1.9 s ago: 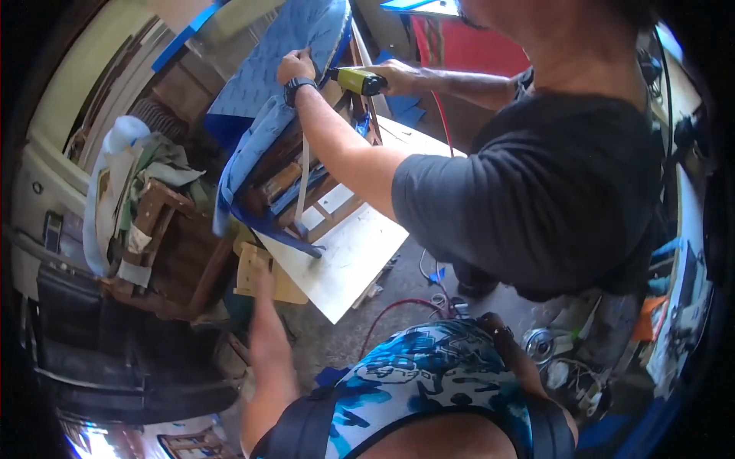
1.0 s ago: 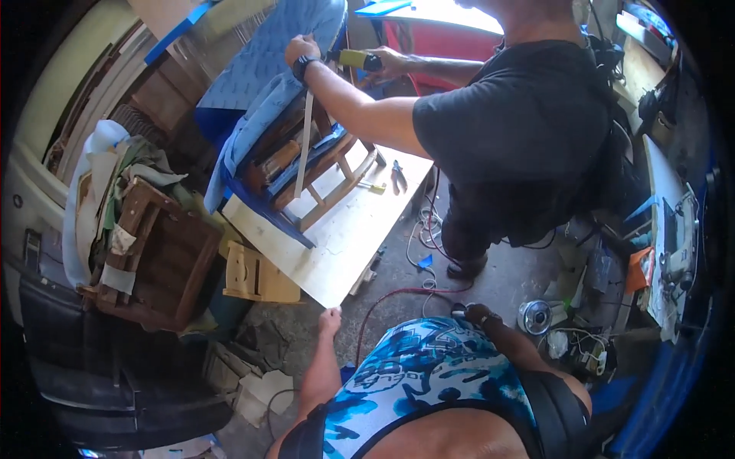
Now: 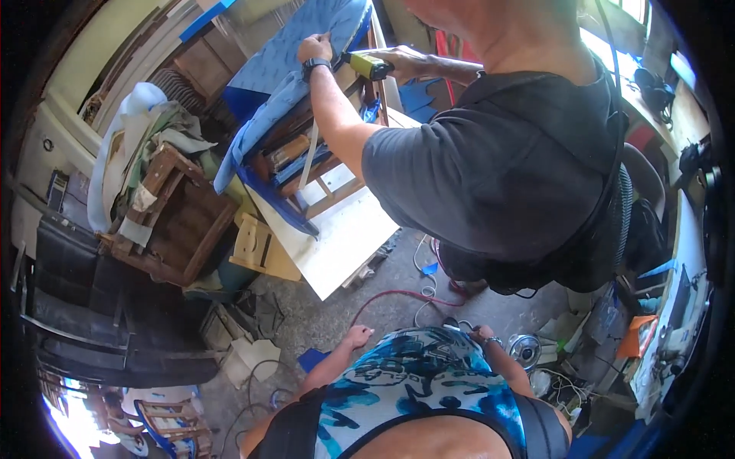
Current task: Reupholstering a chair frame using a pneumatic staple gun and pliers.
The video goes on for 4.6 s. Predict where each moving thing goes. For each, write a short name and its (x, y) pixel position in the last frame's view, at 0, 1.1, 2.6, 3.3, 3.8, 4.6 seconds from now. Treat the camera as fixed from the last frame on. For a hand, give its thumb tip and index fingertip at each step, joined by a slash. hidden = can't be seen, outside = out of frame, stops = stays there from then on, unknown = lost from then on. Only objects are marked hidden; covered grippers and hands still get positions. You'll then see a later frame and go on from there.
left hand: (375, 330)/(371, 332) (354, 335)/(351, 340) stops

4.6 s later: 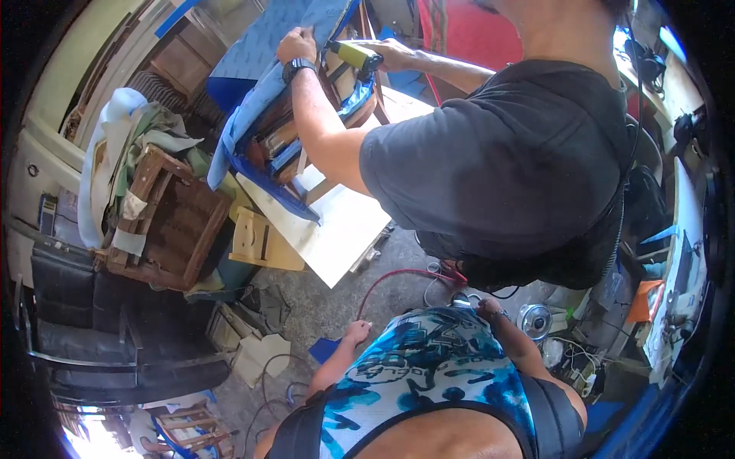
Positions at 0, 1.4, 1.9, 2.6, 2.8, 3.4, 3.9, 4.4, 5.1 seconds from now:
left hand: (372, 323)/(368, 327) (370, 324)/(368, 329) (370, 323)/(369, 328) (369, 321)/(366, 325) (369, 321)/(366, 325) (369, 320)/(366, 324) (382, 315)/(377, 320) (408, 309)/(404, 311) (230, 127)/(228, 127)
right hand: (474, 311)/(478, 308) (478, 309)/(478, 304) (474, 307)/(477, 305) (469, 311)/(474, 305) (471, 312)/(477, 307) (490, 320)/(490, 312) (513, 317)/(505, 313) (511, 306)/(511, 309) (468, 310)/(465, 309)

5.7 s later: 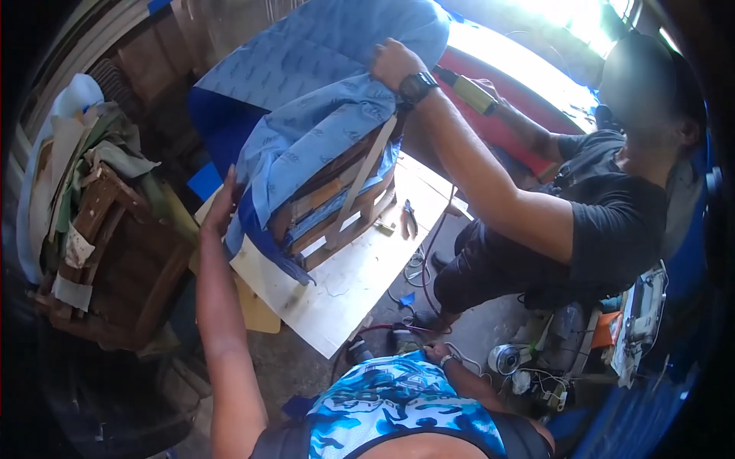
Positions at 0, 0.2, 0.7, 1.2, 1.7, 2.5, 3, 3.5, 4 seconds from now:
beige cardboard tack strip: (365, 170) (365, 170) (365, 170) (365, 170) (356, 182) (378, 210) (340, 216) (352, 134) (346, 130)
blue upholstery fabric: (310, 103) (310, 103) (293, 109) (329, 106) (355, 67) (355, 71) (322, 119) stops
left hand: (231, 165)/(246, 178) (244, 134)/(274, 155) (204, 104)/(202, 92) (195, 172)/(189, 178) (378, 128)/(377, 102) (360, 92)/(343, 87) (366, 128)/(343, 128) (353, 139)/(339, 138) (342, 140)/(334, 136)
right hand: (422, 348)/(424, 347) (416, 344)/(417, 343) (372, 269)/(371, 264) (369, 220)/(365, 213) (360, 171)/(353, 165) (372, 157)/(369, 143) (341, 195)/(339, 190) (366, 126)/(353, 130) (350, 130)/(336, 130)

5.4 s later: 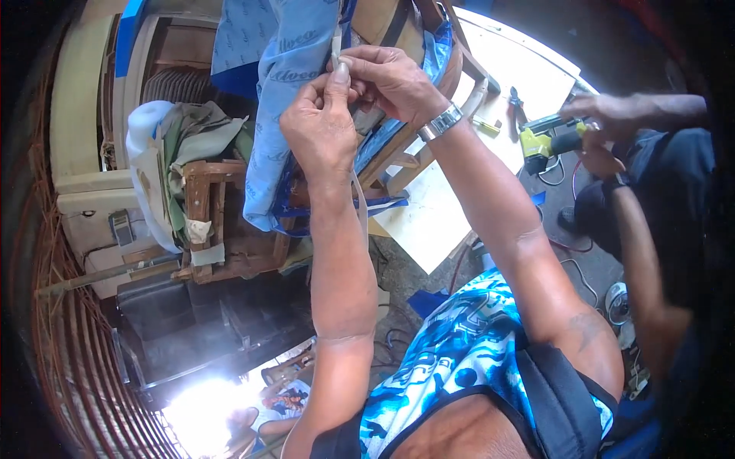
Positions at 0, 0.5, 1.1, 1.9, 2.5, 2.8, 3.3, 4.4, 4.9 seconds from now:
yellow pneumatic staple gun: (542, 143) (542, 143) (542, 143) (542, 143) (468, 184) (477, 195) (430, 87) (405, 82) (415, 91)
beige cardboard tack strip: (338, 63) (334, 63) (333, 63) (344, 71) (311, 96) (329, 75) (321, 80) (320, 82) (320, 76)
left hand: (339, 70)/(348, 80) (342, 74)/(341, 82) (332, 80)/(333, 86) (340, 82)/(342, 90) (317, 112)/(316, 120) (329, 89)/(328, 101) (318, 92)/(317, 102) (321, 90)/(317, 111) (320, 85)/(312, 104)
right hand: (342, 59)/(331, 62) (339, 65)/(329, 68) (341, 55)/(340, 56) (493, 205)/(487, 186) (483, 209)/(484, 202) (515, 192)/(517, 170) (450, 99)/(421, 71) (434, 95)/(408, 80) (433, 103)/(412, 70)

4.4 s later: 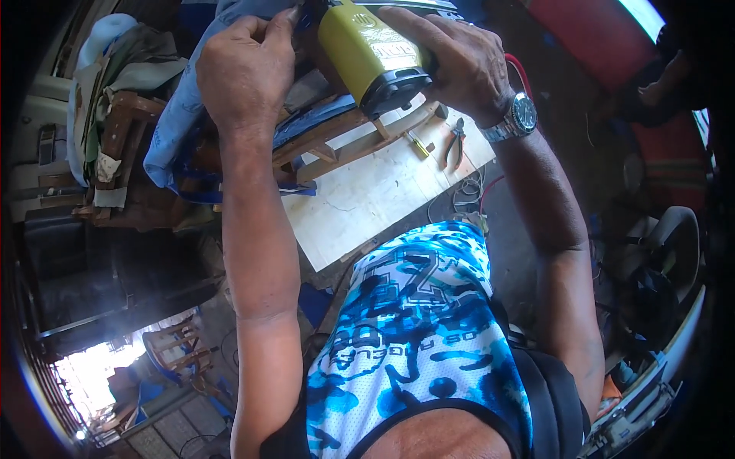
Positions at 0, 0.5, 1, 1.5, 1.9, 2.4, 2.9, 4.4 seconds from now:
yellow pneumatic staple gun: (373, 55) (380, 62) (364, 60) (358, 62) (332, 55) (379, 110) (364, 100) (329, 87)
beige cardboard tack strip: (295, 11) (299, 4) (290, 12) (283, 19) (278, 24) (271, 30) (271, 42) (259, 42)
left hand: (292, 19)/(276, 42) (295, 11)/(275, 32) (280, 27)/(277, 34) (283, 23)/(273, 38) (275, 20)/(268, 31) (272, 41)/(267, 47) (271, 58)/(262, 62) (260, 51)/(259, 54)
right hand: (409, 61)/(400, 23) (399, 76)/(397, 32) (387, 73)/(379, 28) (379, 84)/(367, 24) (367, 75)/(363, 21) (391, 123)/(396, 87) (378, 117)/(383, 73) (352, 104)/(347, 40)

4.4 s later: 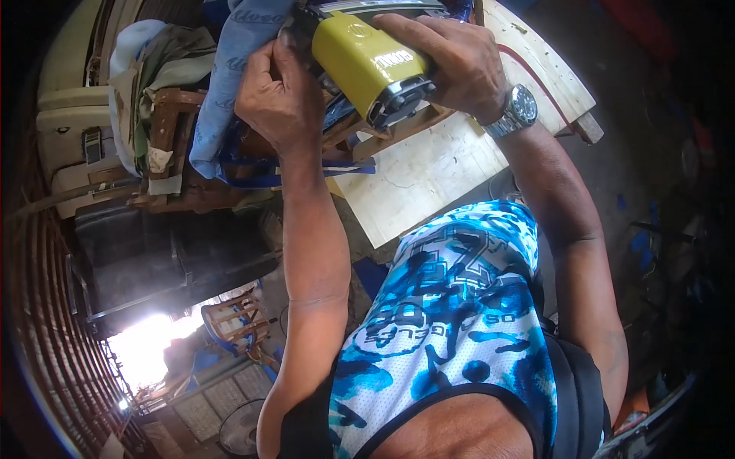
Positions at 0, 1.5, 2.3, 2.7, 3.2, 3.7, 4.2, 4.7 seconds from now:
yellow pneumatic staple gun: (371, 64) hidden (358, 75) (364, 88) (398, 94) (395, 85) (352, 82) (344, 78)
beige cardboard tack strip: (284, 32) (285, 29) (263, 209) (278, 41) (257, 160) (267, 163) (272, 47) (274, 46)
left hand: (286, 41)/(288, 43) (285, 37)/(283, 41) (285, 39)/(282, 43) (278, 48)/(276, 53) (278, 58)/(273, 65) (281, 55)/(280, 61) (276, 54)/(277, 64) (273, 53)/(274, 62)

